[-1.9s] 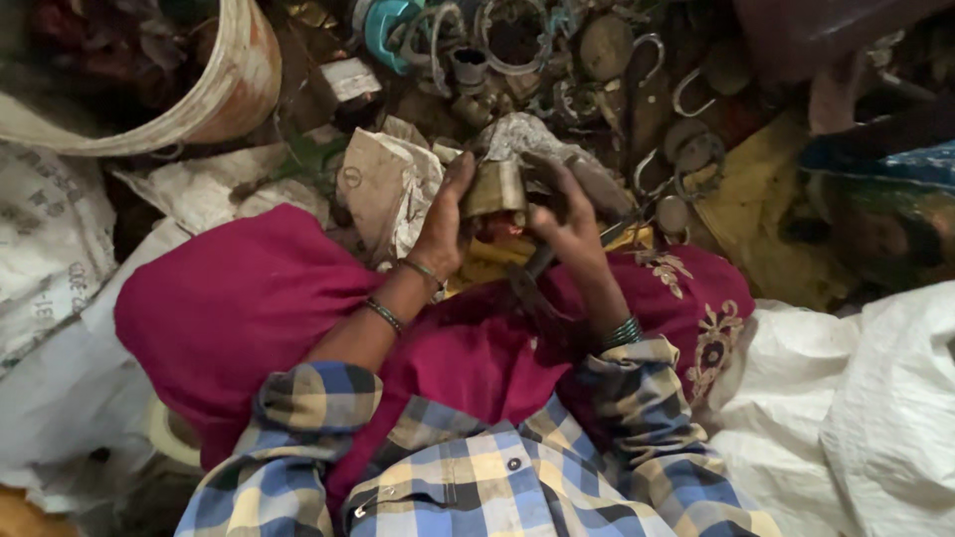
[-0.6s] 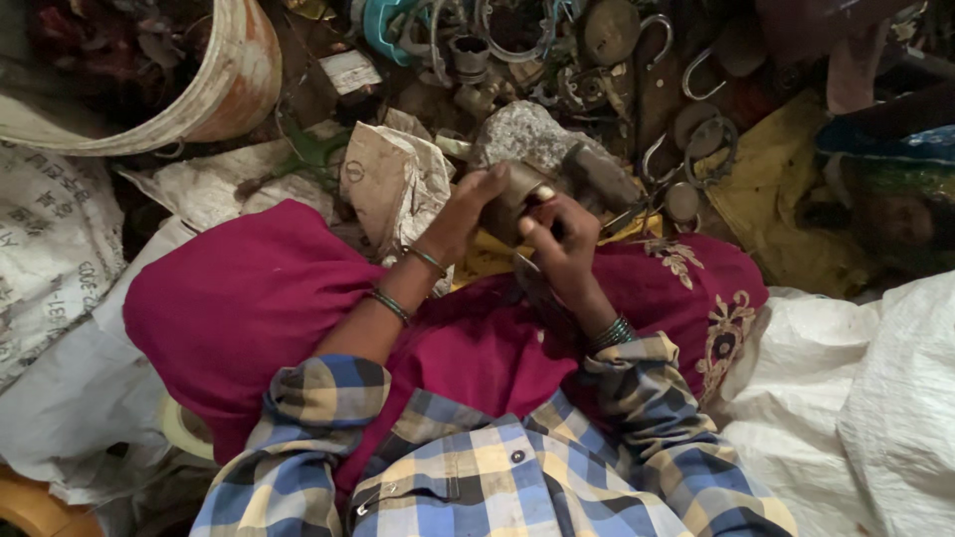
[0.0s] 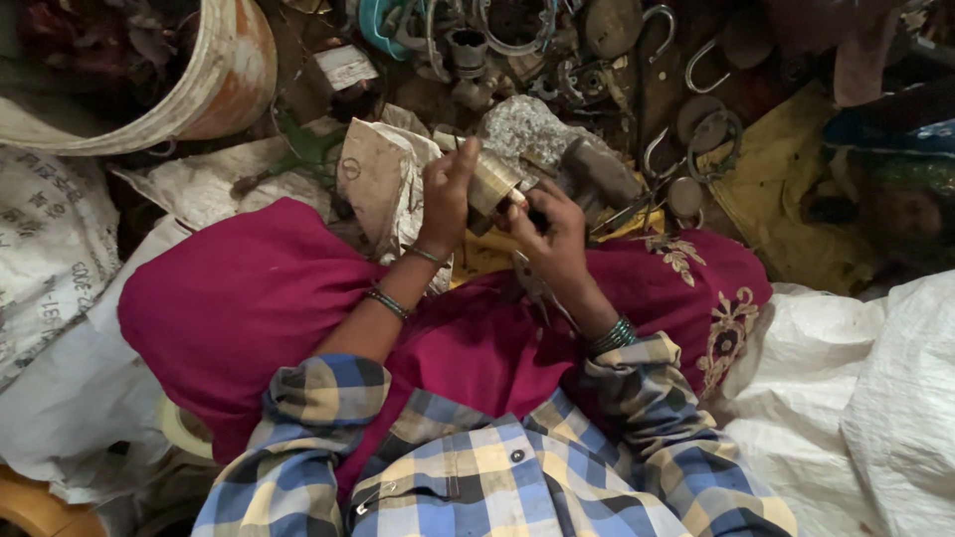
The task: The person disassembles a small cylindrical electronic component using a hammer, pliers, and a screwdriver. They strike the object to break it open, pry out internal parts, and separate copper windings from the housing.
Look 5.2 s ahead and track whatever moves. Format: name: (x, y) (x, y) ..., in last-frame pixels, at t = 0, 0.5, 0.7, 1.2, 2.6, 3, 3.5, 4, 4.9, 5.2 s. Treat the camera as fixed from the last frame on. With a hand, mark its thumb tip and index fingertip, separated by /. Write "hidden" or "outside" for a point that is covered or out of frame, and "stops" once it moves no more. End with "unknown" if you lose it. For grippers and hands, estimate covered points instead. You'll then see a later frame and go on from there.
cylindrical metal motor housing: (489, 183) (478, 177) (486, 185) (396, 133) (457, 147) hidden hidden hidden hidden hidden
copper winding coil: hidden hidden hidden (496, 240) (521, 170) (522, 160) (527, 153) (535, 144) (549, 159) (568, 128)
left hand: (468, 148)/(487, 170) (458, 133)/(446, 182) (476, 139)/(462, 185) (377, 90)/(393, 86) (429, 99)/(436, 98) outside (140, 47)/(117, 57) (96, 66)/(58, 65) outside (501, 129)/(498, 111)
right hand: (512, 207)/(516, 204) (507, 211)/(512, 203) (510, 217)/(508, 216) (534, 253)/(529, 255) (507, 202)/(527, 192) (507, 196)/(528, 189) (512, 190)/(530, 180) (521, 186)/(539, 178) (545, 174)/(551, 161) (591, 156)/(571, 154)

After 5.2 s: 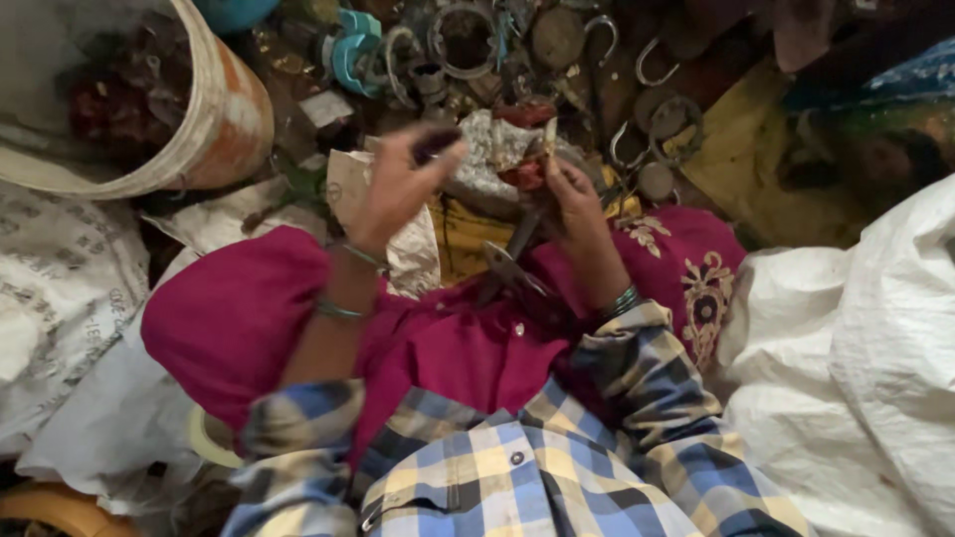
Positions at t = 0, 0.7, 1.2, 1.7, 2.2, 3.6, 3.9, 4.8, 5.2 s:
copper winding coil: (525, 145) (510, 191) (507, 195) (510, 198) (508, 207) (512, 207) (507, 200) stops
white insulation piece: hidden (493, 186) (486, 186) (494, 195) (498, 210) (488, 207) (485, 196) (487, 208) (494, 216)
cream folded insulation strip: (549, 139) hidden hidden hidden hidden hidden (530, 188) (522, 198) (520, 195)
left hand: (455, 153)/(452, 138) (496, 201)/(500, 186) (495, 200)/(493, 190) (481, 188)/(489, 182) (497, 207)/(504, 197) (495, 204)/(496, 197) (489, 195)/(477, 188) (490, 196)/(482, 175) (506, 204)/(501, 195)
right hand: (552, 166)/(534, 168) (528, 188)/(512, 174) (523, 190)/(518, 194) (520, 189)/(509, 194) (511, 205)/(500, 203) (522, 191)/(510, 191) (520, 196)/(514, 187) (514, 204)/(505, 189) (510, 201)/(502, 187)

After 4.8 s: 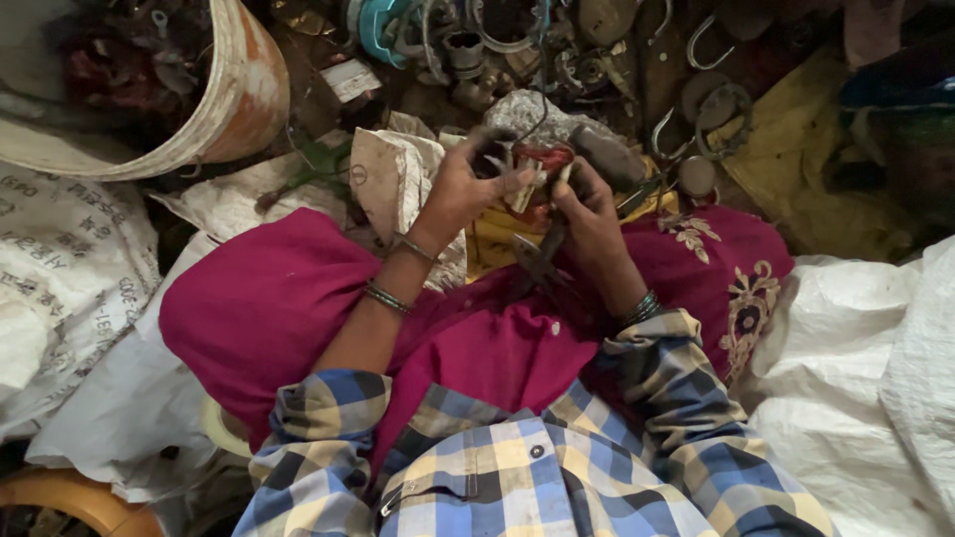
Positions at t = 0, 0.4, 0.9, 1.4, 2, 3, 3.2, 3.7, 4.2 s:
copper winding coil: (542, 176) (544, 179) (537, 181) (554, 176) (585, 154) (561, 165) (551, 163) (521, 180) (516, 180)
white insulation piece: (525, 185) (531, 194) (524, 189) (518, 183) (506, 225) hidden hidden hidden hidden
cream folded insulation strip: (564, 176) (562, 172) (560, 168) (574, 159) hidden hidden hidden (540, 177) (545, 180)
left hand: (530, 173)/(522, 147) (546, 182)/(540, 170) (536, 178)/(522, 141) (530, 183)/(523, 176) (534, 231)/(526, 216) (505, 209)/(477, 194) (520, 198)/(498, 170) (523, 163)/(521, 156) (509, 156)/(521, 153)
right hand: (555, 183)/(546, 165) (550, 177)/(542, 160) (554, 176)/(544, 171) (574, 163)/(558, 158) (613, 144)/(599, 142) (593, 150)/(573, 148) (581, 155)/(565, 152) (538, 179)/(533, 176) (554, 171)/(536, 175)

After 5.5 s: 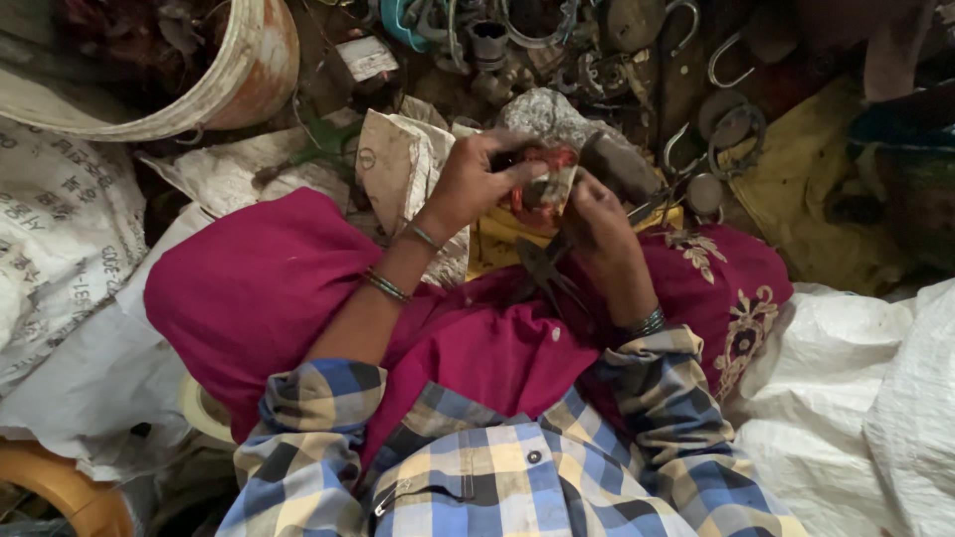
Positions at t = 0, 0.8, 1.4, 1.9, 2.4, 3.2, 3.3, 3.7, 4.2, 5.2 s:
copper winding coil: (540, 182) (550, 172) (551, 183) (551, 174) (548, 188) (541, 204) (548, 202) (538, 186) (545, 190) (531, 173)
cream folded insulation strip: (557, 189) (569, 188) (578, 186) hidden hidden (552, 215) (556, 210) (548, 193) (558, 208) (541, 186)
left hand: (542, 169)/(541, 146) (544, 174)/(543, 142) (552, 172)/(547, 142) (555, 188)/(539, 161) (548, 172)/(542, 158) (545, 158)/(559, 174) (548, 161)/(559, 167) (537, 146)/(547, 149) (546, 155)/(554, 156) (534, 137)/(530, 129)
right hand: (582, 180)/(555, 165) (552, 178)/(539, 161) (574, 184)/(559, 153) (557, 183)/(576, 153) (563, 185)/(553, 181) (553, 202)/(547, 182) (552, 198)/(551, 176) (581, 184)/(554, 176) (579, 194)/(560, 192) (559, 193)/(551, 212)

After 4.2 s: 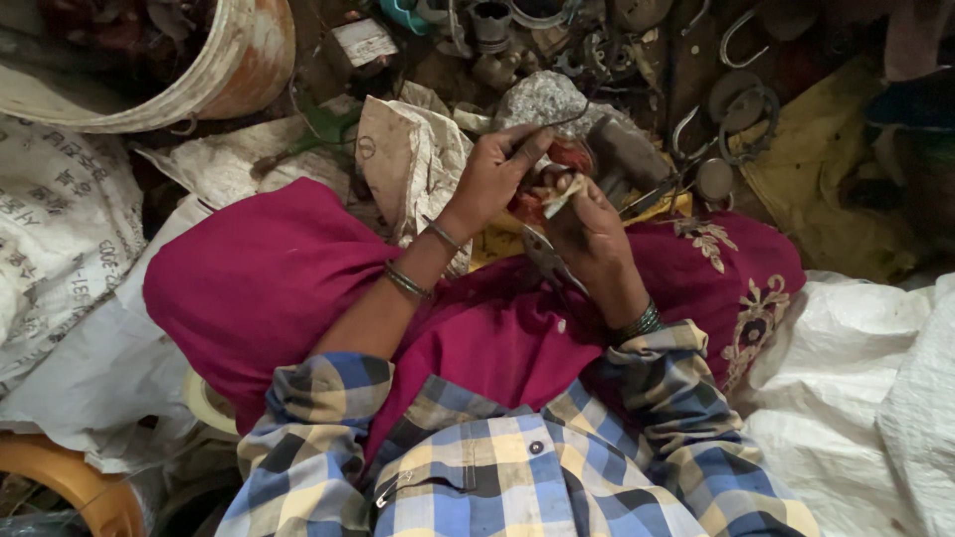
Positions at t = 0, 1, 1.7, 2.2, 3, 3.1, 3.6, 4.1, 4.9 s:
copper winding coil: (549, 176) (534, 159) (532, 158) (539, 166) (493, 135) (499, 143) (522, 168) (540, 171) (553, 196)
cream folded insulation strip: (563, 195) (545, 173) (548, 170) (556, 175) (547, 189) (569, 177) (564, 151) (559, 119) (559, 119)
left hand: (550, 140)/(559, 140) (537, 121)/(534, 112) (544, 138)/(532, 127) (537, 136)/(529, 128) (480, 86)/(497, 96) (491, 91)/(503, 103) (527, 127)/(539, 132) (540, 131)/(546, 134) (565, 162)/(568, 155)
right hand: (585, 180)/(565, 178) (564, 180)/(556, 199) (565, 181)/(546, 189) (563, 177)/(542, 187) (555, 199)/(558, 208) (561, 188)/(562, 206) (583, 169)/(568, 164) (612, 160)/(601, 156) (622, 157)/(611, 158)

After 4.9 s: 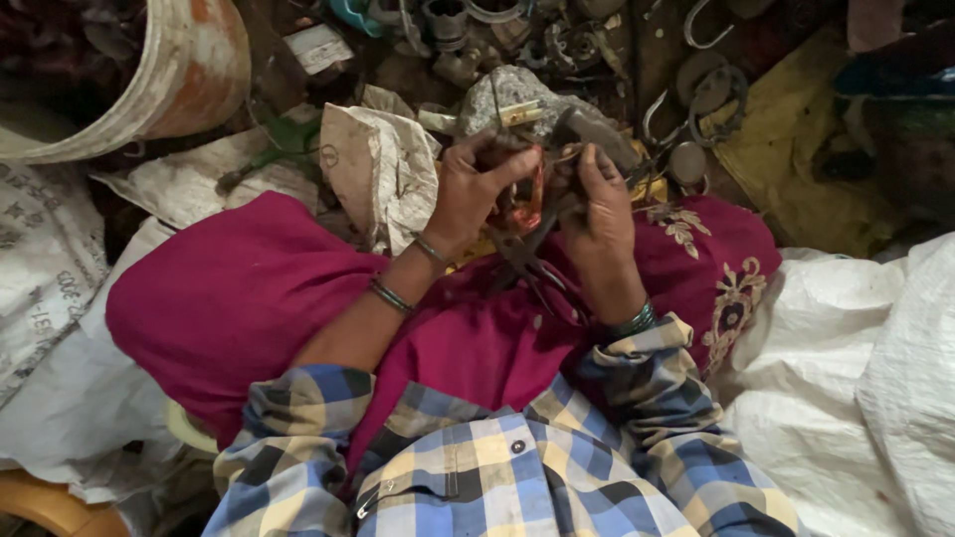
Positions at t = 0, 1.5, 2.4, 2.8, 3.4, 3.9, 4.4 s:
copper winding coil: (522, 194) (485, 188) (474, 206) (473, 197) (471, 183) (513, 227) (546, 283)
left hand: (529, 159)/(532, 152) (507, 120)/(496, 145) (519, 168)/(518, 148) (542, 191)/(545, 168) (496, 136)/(496, 137) (532, 181)/(541, 180) (564, 239)/(572, 242)
right hand: (589, 149)/(578, 151) (525, 188)/(513, 193) (637, 137)/(617, 147) (569, 156)/(561, 158) (603, 146)/(594, 139) (605, 169)/(594, 161) (644, 216)/(638, 203)

